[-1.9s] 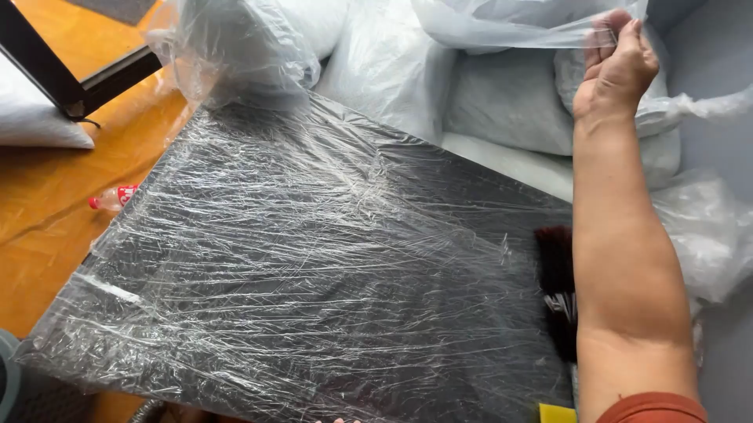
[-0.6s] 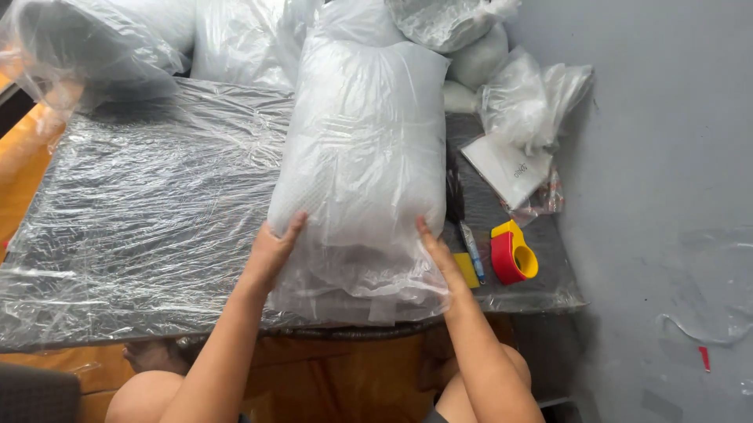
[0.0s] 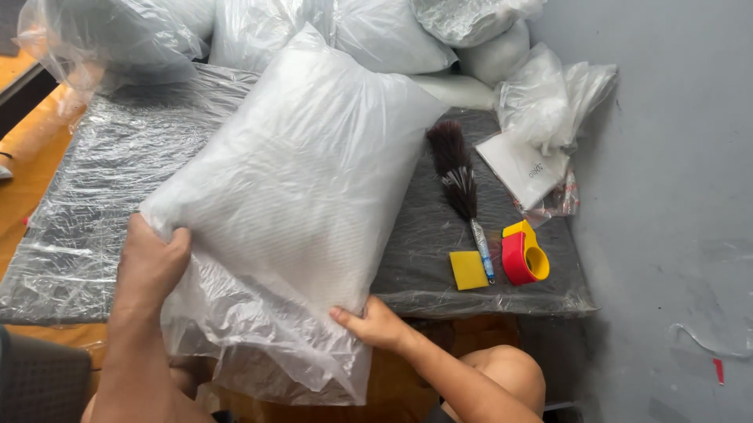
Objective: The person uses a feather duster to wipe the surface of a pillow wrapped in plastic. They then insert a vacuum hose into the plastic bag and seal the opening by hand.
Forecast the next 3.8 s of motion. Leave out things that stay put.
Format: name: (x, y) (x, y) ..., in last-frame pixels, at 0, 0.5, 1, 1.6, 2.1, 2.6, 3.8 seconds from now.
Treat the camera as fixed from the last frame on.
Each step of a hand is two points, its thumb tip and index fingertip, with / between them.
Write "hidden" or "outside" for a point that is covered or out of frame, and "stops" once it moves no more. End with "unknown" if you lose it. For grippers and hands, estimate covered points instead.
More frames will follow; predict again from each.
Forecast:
white pillow in clear plastic bag: (300, 200) (292, 206) (333, 185) (333, 185) (333, 185) (333, 185) (286, 197)
flat yellow square sponge: (468, 270) (468, 270) (459, 262) (481, 255) (594, 402) outside hidden
left hand: (186, 232)/(155, 212) (332, 313)/(290, 238) stops
right hand: (334, 308)/(332, 292) (358, 307)/(355, 304) (454, 272)/(465, 269) (504, 259)/(504, 261) (609, 416)/(610, 417) outside (477, 234)/(485, 235)

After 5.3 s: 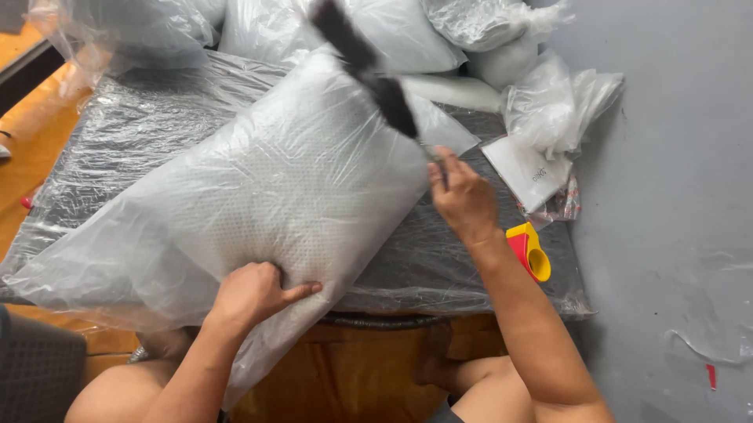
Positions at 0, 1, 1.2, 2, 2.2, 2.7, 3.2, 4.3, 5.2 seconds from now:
white pillow in clear plastic bag: (288, 200) (278, 194) (269, 192) (286, 189) (283, 201) (289, 198) (296, 206) (298, 205) (285, 207)
dark feather duster with blue handle: (388, 100) (472, 97) (430, 103) (278, 279) (431, 182) (476, 146) (438, 102) (426, 174) (268, 127)
left hand: (319, 289)/(269, 304) (314, 290)/(272, 307) (300, 279)/(264, 310) (115, 165)/(114, 178) (173, 189)/(125, 183) (156, 180)/(144, 201) (209, 213)/(180, 200) (189, 200)/(165, 205) (68, 173)/(136, 191)
right hand: (428, 170)/(433, 156) (481, 149)/(489, 145) (468, 166)/(475, 161) (376, 340)/(371, 306) (441, 267)/(451, 245) (471, 213)/(483, 194) (450, 183)/(459, 162) (458, 252)/(463, 232) (373, 184)/(372, 159)

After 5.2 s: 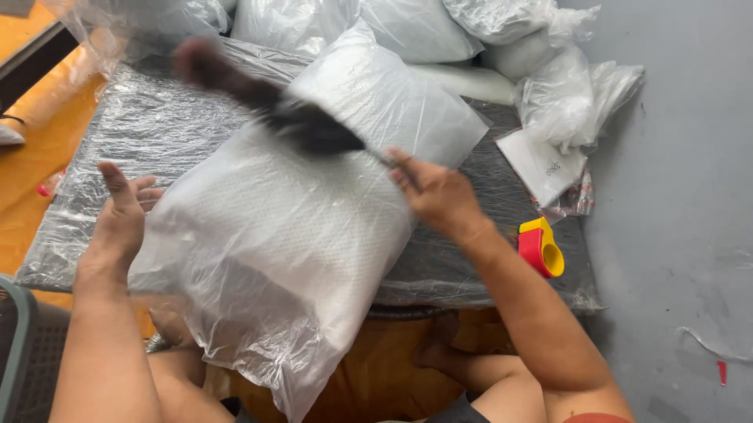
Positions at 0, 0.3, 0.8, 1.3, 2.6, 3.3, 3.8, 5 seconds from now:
white pillow in clear plastic bag: (312, 200) (317, 201) (325, 196) (339, 203) (339, 194) (335, 194) (316, 179) (309, 184)
dark feather duster with blue handle: (300, 120) (462, 90) (500, 176) (503, 205) (503, 205) (492, 190) (464, 176) (450, 69)
left hand: (105, 164)/(162, 182) (163, 173)/(171, 191) (198, 184)/(195, 218) (251, 207)/(243, 199) (417, 413)/(421, 362) (359, 299)/(317, 230) (290, 253)/(247, 202) (352, 313)/(284, 269)
right hand: (398, 178)/(397, 153) (478, 153)/(487, 136) (497, 243)/(510, 228) (374, 295)/(365, 273) (346, 319)/(376, 270) (480, 240)/(498, 226) (462, 253)/(464, 232) (480, 145)/(486, 126)

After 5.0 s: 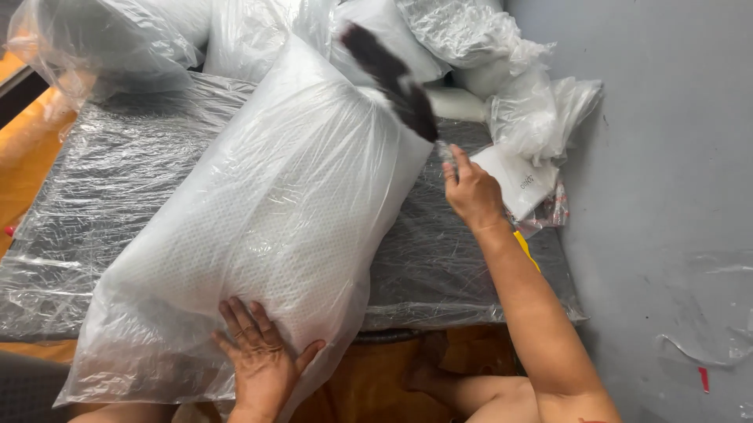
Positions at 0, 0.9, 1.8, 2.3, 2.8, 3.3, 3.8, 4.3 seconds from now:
white pillow in clear plastic bag: (277, 217) (262, 230) (264, 230) (250, 220) (260, 204) (273, 202) (334, 198) (306, 205)
dark feather duster with blue handle: (408, 100) (375, 101) (344, 170) (477, 163) (449, 110) (483, 198) (340, 278) (281, 277)
left hand: (326, 347)/(250, 308) (329, 345)/(254, 303) (316, 347)/(249, 299) (206, 334)/(119, 294) (189, 301)/(171, 274) (122, 255)/(136, 233) (265, 253)/(252, 224) (174, 241)/(137, 244)
right hand: (446, 169)/(451, 150) (431, 135)/(439, 131) (416, 224)/(417, 204) (463, 219)/(470, 228) (440, 176)/(437, 177) (473, 275)/(471, 294) (386, 363)/(380, 335) (355, 356)/(345, 332)

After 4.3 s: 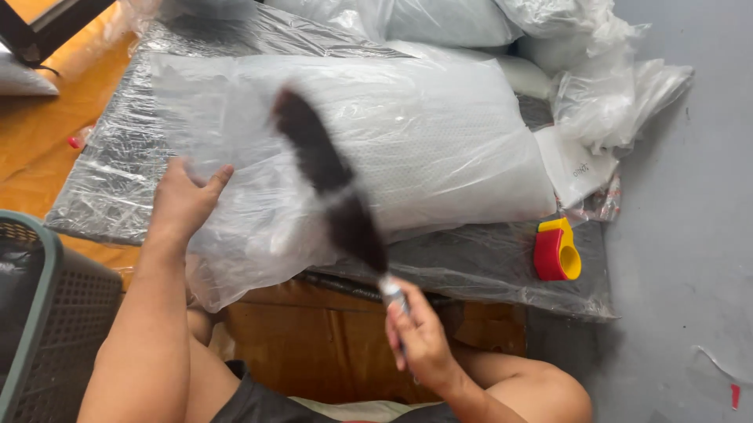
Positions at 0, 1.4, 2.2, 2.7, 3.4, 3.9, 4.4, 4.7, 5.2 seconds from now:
white pillow in clear plastic bag: (359, 153) (347, 156) (354, 161) (376, 153) (371, 157) (365, 159) (369, 151) (370, 148) (369, 133)
dark feather duster with blue handle: (345, 211) (411, 194) (453, 147) (270, 169) (511, 96) (426, 112) (546, 211) (405, 224) (535, 174)
left hand: (232, 166)/(196, 164) (242, 185)/(209, 202) (229, 186)/(212, 198) (223, 184)/(201, 186) (283, 191)/(256, 184) (283, 193)/(256, 185) (315, 245)/(294, 201) (302, 271)/(292, 198) (298, 202)/(293, 175)
right hand: (395, 303)/(384, 281) (392, 306)/(389, 297) (418, 224)/(407, 222) (303, 219)/(298, 238) (523, 129)/(534, 133) (481, 192)/(480, 182) (500, 282)/(486, 284) (446, 299)/(444, 298) (510, 258)/(503, 265)

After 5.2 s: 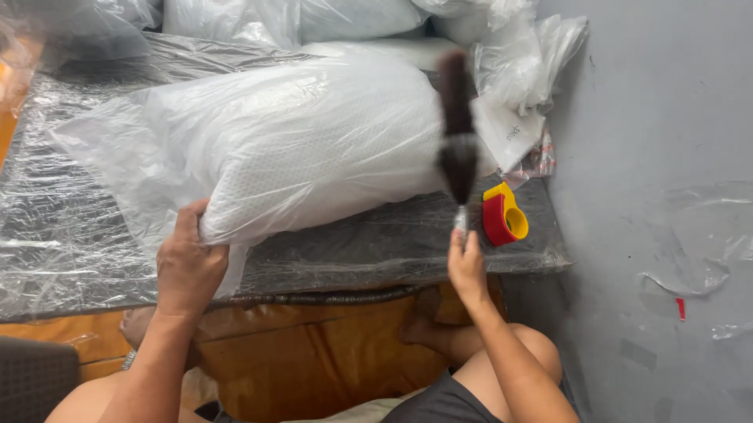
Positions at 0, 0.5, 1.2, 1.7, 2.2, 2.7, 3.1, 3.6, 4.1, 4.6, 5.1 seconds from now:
white pillow in clear plastic bag: (282, 147) (287, 132) (318, 134) (321, 202) (282, 200) (293, 200) (297, 194) (295, 195) (291, 195) (292, 194) (289, 182)
dark feather duster with blue handle: (458, 150) (482, 135) (601, 67) (605, 2) (458, 80) (463, 88) (305, 165) (448, 91) (342, 166) (328, 189) (292, 299)
left hand: (224, 233)/(212, 208) (216, 203)/(198, 187) (212, 196)/(191, 179) (175, 140)/(180, 164) (120, 148)/(106, 114) (243, 267)/(185, 207) (248, 271)/(183, 215) (253, 287)/(183, 218) (252, 282)/(188, 216) (245, 283)/(194, 217) (198, 250)/(200, 215)
right hand: (453, 236)/(450, 244) (477, 212)/(474, 222) (504, 116)/(517, 127) (520, 85)/(523, 98) (429, 174)/(436, 174) (456, 166)/(463, 165) (389, 221)/(379, 196) (478, 167)/(488, 146) (422, 229)/(414, 200) (415, 251)/(409, 221) (395, 333)/(391, 304)

